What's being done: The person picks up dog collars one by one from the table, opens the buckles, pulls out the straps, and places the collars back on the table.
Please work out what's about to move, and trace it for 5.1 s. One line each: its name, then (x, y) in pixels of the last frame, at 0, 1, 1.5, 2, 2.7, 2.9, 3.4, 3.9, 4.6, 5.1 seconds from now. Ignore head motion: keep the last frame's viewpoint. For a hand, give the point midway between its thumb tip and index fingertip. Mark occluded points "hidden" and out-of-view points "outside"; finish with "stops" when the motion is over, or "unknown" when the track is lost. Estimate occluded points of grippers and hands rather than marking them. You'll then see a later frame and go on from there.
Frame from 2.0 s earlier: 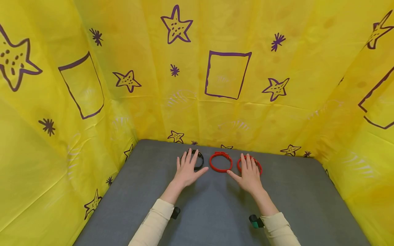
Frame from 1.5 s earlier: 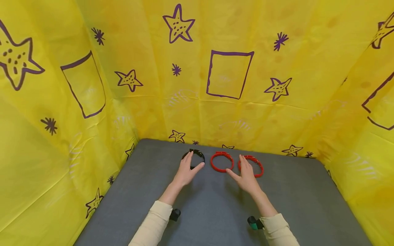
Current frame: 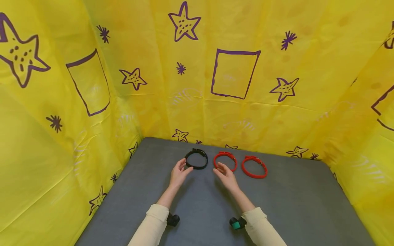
black dog collar: (196, 159) (196, 159) (196, 159) (197, 160) (197, 164) (197, 165) (196, 168) (199, 170) (209, 174) (217, 181)
left hand: (186, 164) (183, 161) (184, 161) (185, 161) (184, 164) (185, 166) (184, 169) (186, 173) (196, 177) (203, 183)
right hand: (214, 167) (205, 164) (204, 163) (204, 164) (204, 167) (204, 169) (203, 173) (208, 175) (220, 178) (228, 183)

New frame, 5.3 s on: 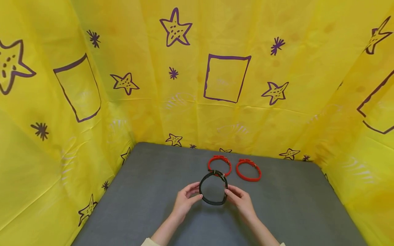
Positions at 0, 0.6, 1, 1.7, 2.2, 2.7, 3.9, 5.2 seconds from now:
black dog collar: (214, 188) (216, 193) (216, 193) (215, 197) (215, 199) stops
left hand: (199, 191) (201, 194) (201, 189) (202, 194) (203, 198) (204, 200) (211, 199) (213, 200)
right hand: (224, 190) (227, 194) (227, 195) (227, 199) (226, 196) (222, 196) (219, 198) (215, 199)

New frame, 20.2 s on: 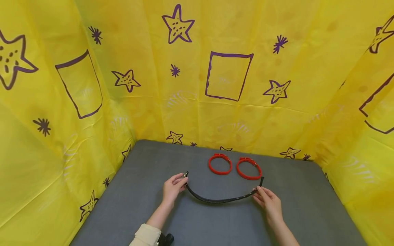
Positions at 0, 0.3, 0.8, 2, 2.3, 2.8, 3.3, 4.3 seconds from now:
black dog collar: (222, 201) (221, 197) (222, 194) stops
left hand: (183, 178) (180, 179) (178, 181) (178, 181) (178, 181) (178, 181) (179, 180) (192, 174)
right hand: (256, 188) (258, 191) (258, 193) (256, 195) (256, 195) (256, 196) (257, 196) (248, 181)

